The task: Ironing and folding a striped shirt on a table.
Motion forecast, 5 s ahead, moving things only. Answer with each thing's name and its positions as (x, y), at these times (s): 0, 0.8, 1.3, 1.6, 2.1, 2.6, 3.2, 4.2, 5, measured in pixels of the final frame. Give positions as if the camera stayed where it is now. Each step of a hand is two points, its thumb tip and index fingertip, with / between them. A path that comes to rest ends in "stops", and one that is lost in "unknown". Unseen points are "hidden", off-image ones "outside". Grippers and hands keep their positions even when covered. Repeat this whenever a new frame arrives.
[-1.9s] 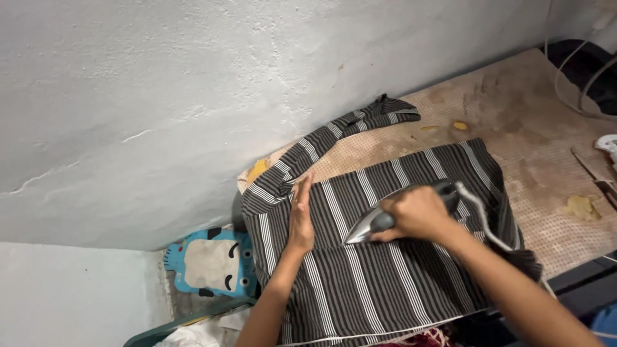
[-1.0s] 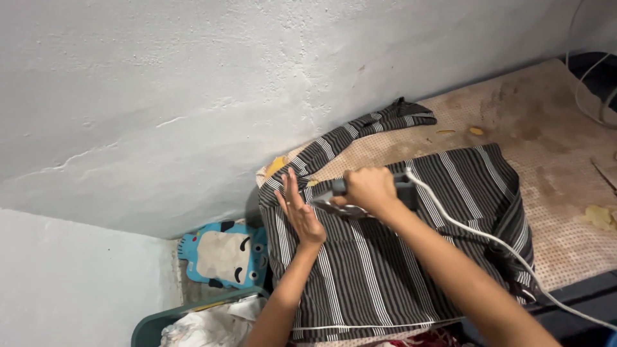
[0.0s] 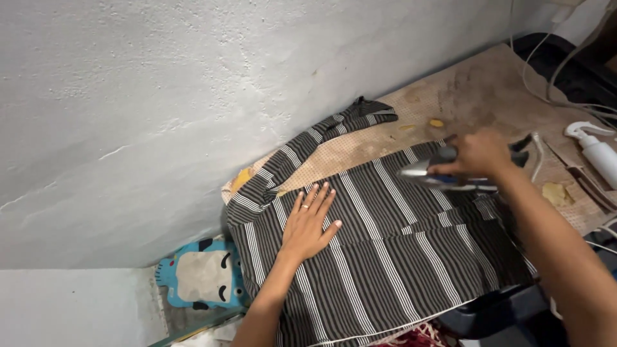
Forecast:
gray electric iron: (458, 171) (446, 125) (446, 60) (444, 69) (448, 78) stops
dark striped shirt: (376, 241) (376, 241) (376, 241) (376, 241) (376, 246) (363, 262) (381, 297) (386, 288) (395, 293)
left hand: (340, 220)/(331, 190) (340, 212)/(334, 183) (342, 205)/(332, 177) (341, 206)/(332, 177) (337, 204)/(320, 185) (272, 226)/(275, 207) (270, 303)/(263, 290) (291, 224)/(269, 205) (285, 317)/(270, 289)
right hand: (430, 177)/(447, 152) (419, 113)/(453, 96) (450, 47)/(467, 57) (445, 59)/(474, 61) (456, 183)/(459, 167) (430, 163)/(421, 149) (494, 223)/(493, 212) (418, 210)/(408, 197) (437, 216)/(451, 217)

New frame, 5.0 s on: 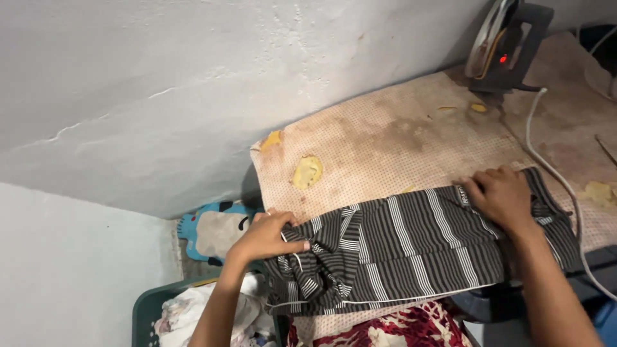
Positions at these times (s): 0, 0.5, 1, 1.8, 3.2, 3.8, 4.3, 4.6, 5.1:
dark striped shirt: (410, 246) (405, 201) (404, 193) (401, 199) (401, 194) (400, 196) (396, 191) stops
left hand: (305, 249)/(292, 226) (303, 192)/(295, 163) (255, 184)/(250, 163) (229, 197)/(230, 203) (236, 201)/(243, 197) (348, 164)/(347, 155) (370, 152)/(362, 155) stops
right hand: (464, 182)/(476, 186) (511, 117)/(533, 124) (355, 170)/(357, 162) (354, 265)/(335, 259) (315, 223)/(312, 204) (508, 153)/(513, 149) (499, 126)/(532, 120) (522, 122)/(527, 121) (574, 116)/(566, 123)

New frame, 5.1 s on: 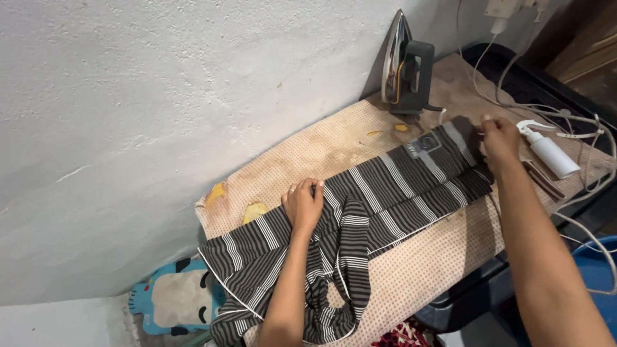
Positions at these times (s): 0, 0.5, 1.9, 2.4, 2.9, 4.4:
gray electric iron: (406, 69) (406, 69) (487, 28) (483, 103) (409, 199) (387, 196)
dark striped shirt: (355, 214) (348, 213) (354, 204) (346, 221) stops
left hand: (322, 182)/(316, 187) (319, 183)/(317, 182) (319, 181)/(315, 177) (316, 182)/(309, 173) (311, 182)/(303, 169) (313, 185)/(303, 172)
right hand: (484, 118)/(480, 124) (467, 151)/(476, 155) (518, 55)/(524, 36) (449, 118)/(477, 101) (378, 189)/(410, 186) (519, 118)/(534, 109)

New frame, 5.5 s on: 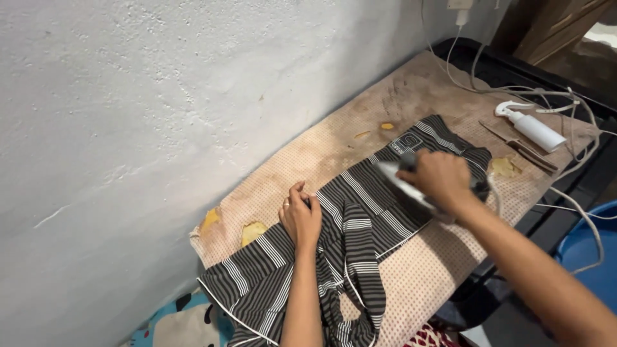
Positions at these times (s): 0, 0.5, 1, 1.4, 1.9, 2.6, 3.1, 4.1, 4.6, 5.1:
gray electric iron: (426, 185) (433, 150) (434, 148) (380, 182) (370, 195) (347, 211) (341, 204) (322, 211) (298, 241) (258, 279)
dark striped shirt: (347, 220) (352, 218) (352, 222) (354, 231) (357, 228) (361, 233) (355, 234) (353, 235) (349, 247) (349, 248)
left hand: (312, 196)/(302, 184) (312, 197)/(302, 183) (314, 202)/(305, 191) (286, 226)/(276, 226) (271, 231)/(266, 233) (273, 236)/(267, 235) (250, 246)/(242, 242) (211, 286)/(204, 290) (184, 299)/(178, 285) (192, 316)/(173, 289)
right hand: (399, 174)/(426, 164) (410, 159)/(424, 134) (410, 156)/(426, 136) (355, 195)/(367, 168) (355, 221)/(359, 189) (323, 234)/(333, 203) (315, 225)/(331, 198) (293, 239)/(307, 212) (270, 277)/(276, 243) (233, 321)/(232, 286)

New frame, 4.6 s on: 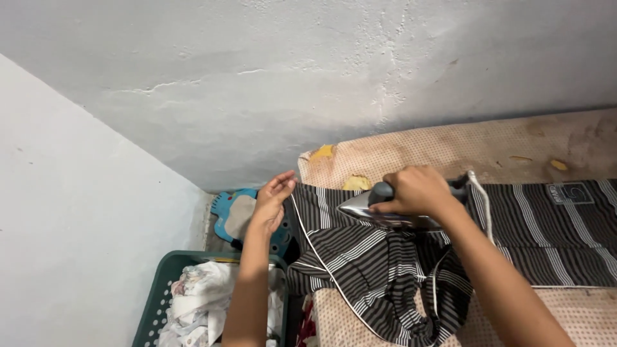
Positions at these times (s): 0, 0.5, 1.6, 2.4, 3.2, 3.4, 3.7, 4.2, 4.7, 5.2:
gray electric iron: (403, 205) (352, 209) (360, 201) (451, 203) (479, 216) (464, 216) (474, 234) (500, 223) outside outside
left hand: (293, 185)/(292, 172) (289, 200)/(288, 173) (285, 216)/(289, 208) (370, 210)/(364, 183) (374, 210)/(371, 186) (373, 209)/(371, 186) (373, 209)/(371, 185) (418, 201)/(415, 175) (448, 220)/(452, 192) (453, 214)/(450, 183)
right hand: (371, 213)/(389, 193) (327, 222)/(338, 199) (329, 215)/(342, 194) (424, 203)/(443, 189) (446, 217)/(465, 202) (438, 227)/(455, 208) (447, 242)/(459, 217) (474, 211)/(498, 209) (601, 204)/outside outside

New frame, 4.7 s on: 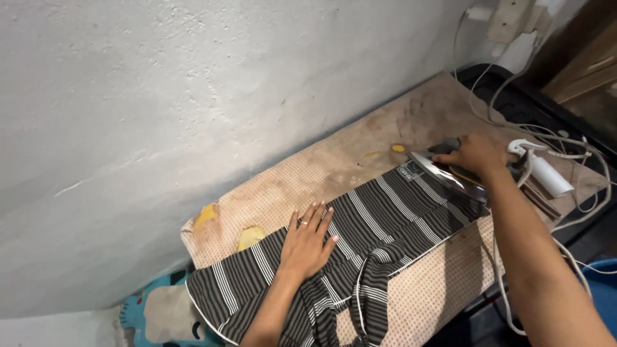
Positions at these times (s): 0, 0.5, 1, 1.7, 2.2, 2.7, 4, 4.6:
gray electric iron: (459, 172) (446, 119) (385, 98) (385, 103) stops
left hand: (337, 237)/(329, 209) (338, 229)/(324, 202) (338, 226)/(324, 200) (335, 229)/(321, 202) (321, 248)/(322, 226) (261, 306)/(263, 270) (250, 283)/(247, 279) (257, 278)/(252, 274)
right hand: (436, 160)/(462, 149) (429, 109)/(459, 104) (383, 85)/(400, 89) (420, 211)/(425, 194) (402, 276)/(371, 254) (414, 217)/(415, 201) (471, 193)/(483, 179) (463, 198)/(477, 188)

